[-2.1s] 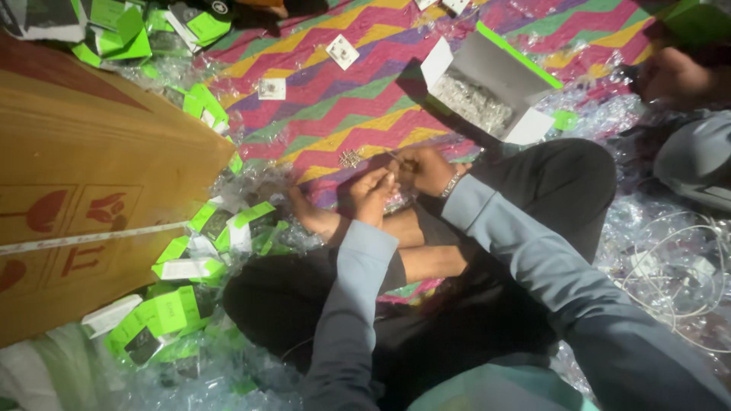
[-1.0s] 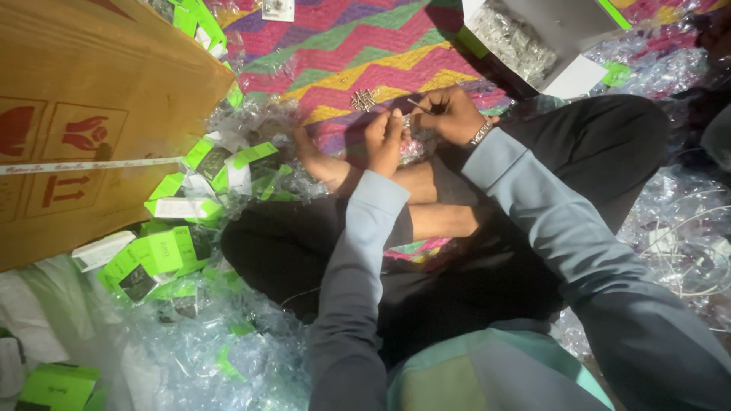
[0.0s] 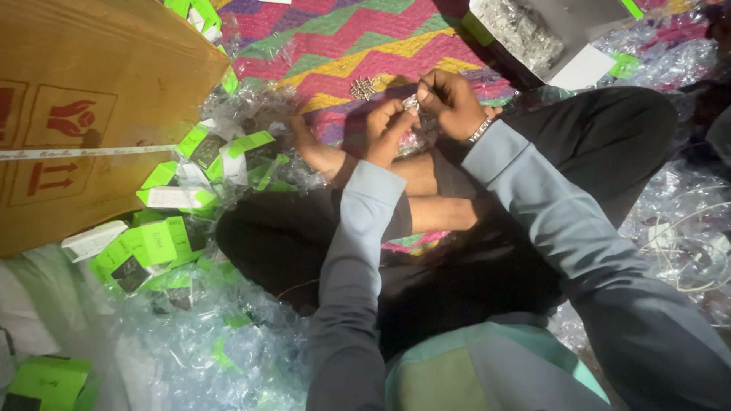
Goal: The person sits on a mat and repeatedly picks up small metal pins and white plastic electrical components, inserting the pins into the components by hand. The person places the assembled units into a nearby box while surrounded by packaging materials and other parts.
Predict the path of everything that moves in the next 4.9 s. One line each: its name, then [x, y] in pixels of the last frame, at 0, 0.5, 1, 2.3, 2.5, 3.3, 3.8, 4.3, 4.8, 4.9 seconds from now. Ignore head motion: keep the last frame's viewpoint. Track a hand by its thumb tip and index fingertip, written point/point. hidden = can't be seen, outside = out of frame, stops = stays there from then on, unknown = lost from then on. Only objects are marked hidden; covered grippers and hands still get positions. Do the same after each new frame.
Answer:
small orange-handled screwdriver: [426, 85] [427, 73] [418, 92] [412, 108] [439, 79] [411, 117] [394, 139] stops
small metal terminal: [411, 104] [402, 110] [395, 103] [395, 106] hidden hidden hidden hidden hidden hidden
left hand: [416, 110]/[417, 115] [403, 105]/[402, 104] [395, 104]/[389, 88] [393, 105]/[397, 94] [423, 127]/[431, 119] [373, 107]/[380, 115] [349, 95]/[348, 83] [343, 94]/[342, 84] [353, 98]/[349, 98] [333, 94]/[344, 87]
right hand: [417, 92]/[421, 96] [425, 83]/[426, 87] [411, 104]/[409, 91] [412, 114]/[409, 113] [432, 69]/[428, 71] [395, 139]/[393, 136] [396, 146]/[394, 136] [393, 142]/[391, 134] stops

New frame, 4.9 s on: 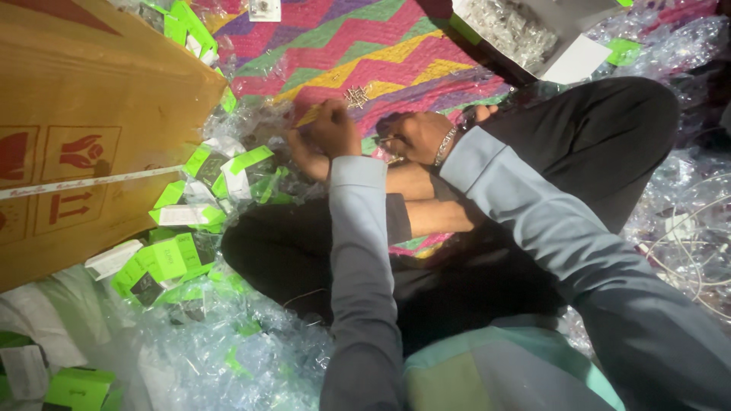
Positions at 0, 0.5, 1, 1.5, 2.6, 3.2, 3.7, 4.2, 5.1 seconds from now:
small orange-handled screwdriver: [389, 138] [389, 137] [389, 138] [388, 139] [395, 136] [394, 132] hidden hidden [438, 113]
left hand: [327, 104]/[339, 96] [346, 102]/[345, 99] [338, 109]/[334, 93] [350, 101]/[346, 99] [355, 87]/[353, 75] [362, 86]/[358, 82] [413, 105]/[410, 110] [412, 116]/[408, 113] outside
right hand: [388, 146]/[390, 138] [390, 147]/[387, 136] [390, 147]/[388, 135] [389, 147]/[391, 136] [396, 138]/[397, 132] [397, 132]/[387, 118] [454, 26]/[464, 15] [479, 17]/[490, 12] outside

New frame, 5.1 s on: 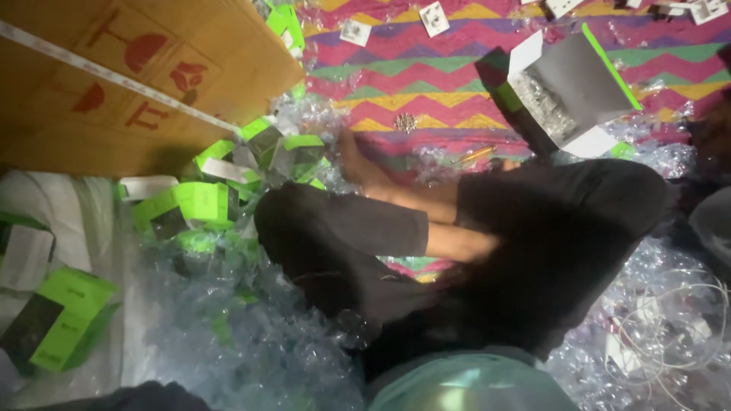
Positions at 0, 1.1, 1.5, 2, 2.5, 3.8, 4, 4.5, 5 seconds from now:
small metal terminal: hidden hidden hidden hidden hidden [428, 161] [428, 162] [440, 151] [429, 141]
left hand: [120, 230]/[38, 153] [131, 154]/[89, 112] [142, 138]/[113, 108] [196, 136]/[177, 121] [445, 172]/[442, 161] [436, 156]/[428, 151] [438, 157]/[430, 148] [444, 148]/[446, 146] [419, 119]/[419, 124]
right hand: [682, 104]/[702, 88] [691, 101]/[711, 95] [679, 97]/[696, 81] [633, 92]/[639, 58] [520, 97]/[521, 96] [551, 80]/[554, 79] [540, 89]/[542, 84] [443, 147]/[443, 143] [457, 152]/[452, 145]

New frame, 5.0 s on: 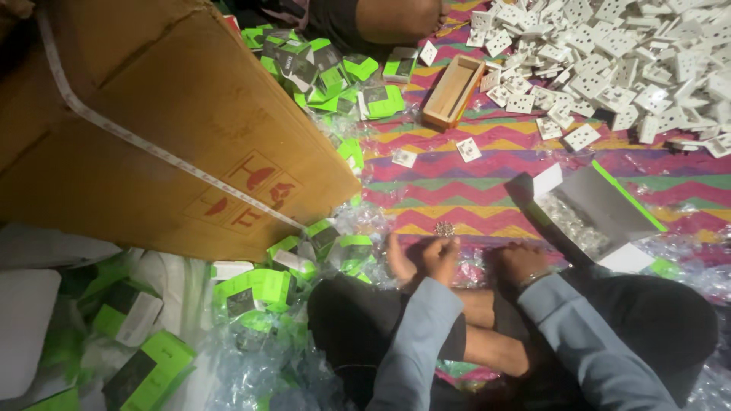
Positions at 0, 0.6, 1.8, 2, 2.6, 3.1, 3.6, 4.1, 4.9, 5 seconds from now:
small orange-handled screwdriver: hidden [478, 242] [498, 230] [490, 234] [474, 244] [461, 247] hidden hidden [471, 249] [472, 252]
small metal terminal: [469, 252] [456, 240] hidden hidden hidden hidden hidden hidden hidden hidden
left hand: [460, 233]/[459, 237] [459, 227]/[465, 229] [482, 264]/[490, 259] [469, 247]/[469, 239] [459, 245]/[464, 247] [458, 248]/[460, 251] [445, 245]/[445, 247] [417, 228]/[418, 229] [429, 236]/[430, 229] [425, 237]/[426, 231]
right hand: [497, 265]/[492, 259] [485, 247]/[479, 237] [489, 233]/[487, 221] [476, 241]/[480, 239] [464, 253]/[464, 254] [464, 256]/[470, 254] [456, 272]/[455, 262] [456, 293]/[453, 286] [470, 250]/[466, 253] [468, 251]/[465, 252]

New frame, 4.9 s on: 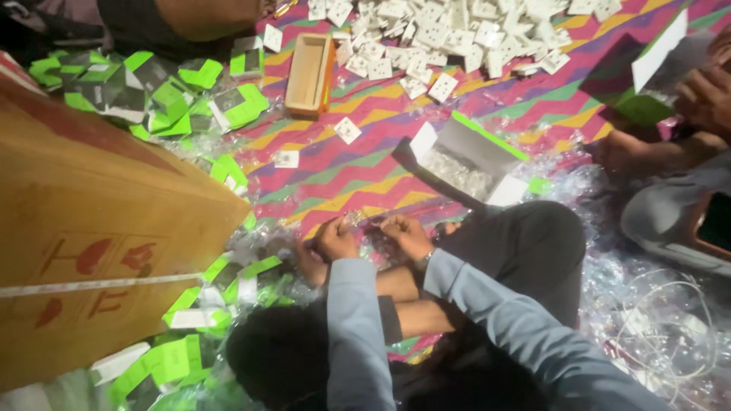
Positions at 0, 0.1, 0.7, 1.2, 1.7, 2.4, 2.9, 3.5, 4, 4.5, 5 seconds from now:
small orange-handled screwdriver: [379, 225] [380, 227] [372, 229] hidden hidden hidden [377, 222] hidden hidden [387, 239] [392, 220]
left hand: [342, 223]/[341, 216] [339, 224]/[338, 219] [360, 234]/[365, 232] [397, 244]/[393, 239] [397, 237]/[394, 235] [398, 232]/[395, 221] [368, 240]/[371, 241] [381, 235]/[383, 232] [369, 228]/[372, 225] [373, 233]/[375, 231] [381, 236]/[382, 233]
right hand: [381, 223]/[380, 227] [380, 225]/[378, 227] [371, 238]/[369, 234] [456, 152]/[460, 151] [447, 160]/[452, 158] [429, 185]/[428, 178] [381, 233]/[380, 228] [387, 232]/[388, 236] [395, 240]/[388, 231] [393, 249]/[387, 240] [390, 229]/[391, 230]

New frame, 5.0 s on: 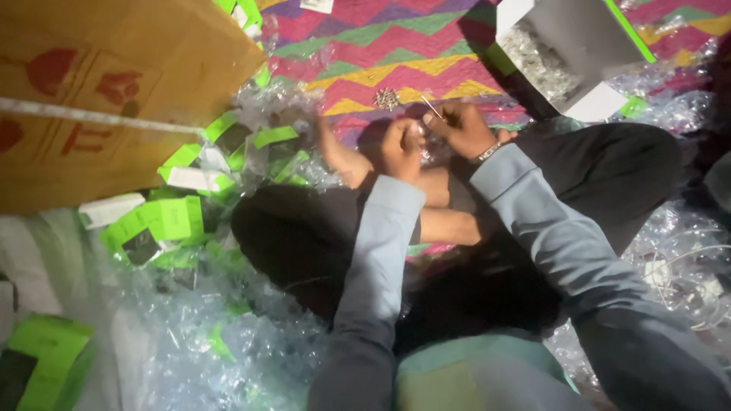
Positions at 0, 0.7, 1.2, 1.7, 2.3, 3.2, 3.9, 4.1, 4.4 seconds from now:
small orange-handled screwdriver: [434, 110] [432, 110] [408, 123] [402, 85] [401, 88] [396, 91] [393, 103] hidden hidden
small metal terminal: [415, 129] [422, 123] [399, 120] [387, 98] [380, 95] [380, 93] hidden hidden hidden
left hand: [414, 127]/[416, 123] [422, 121]/[424, 118] [405, 116]/[406, 110] [382, 98]/[386, 98] [379, 92]/[391, 96] [381, 89]/[389, 88] [383, 78]/[395, 90] [381, 76]/[390, 92] [413, 107]/[406, 115]
right hand: [429, 120]/[429, 122] [422, 124]/[423, 122] [412, 133]/[415, 128] [396, 89]/[400, 96] [388, 94]/[387, 99] [386, 91]/[387, 90] [386, 112]/[386, 105] [417, 102]/[411, 92] [570, 17]/[573, 19]

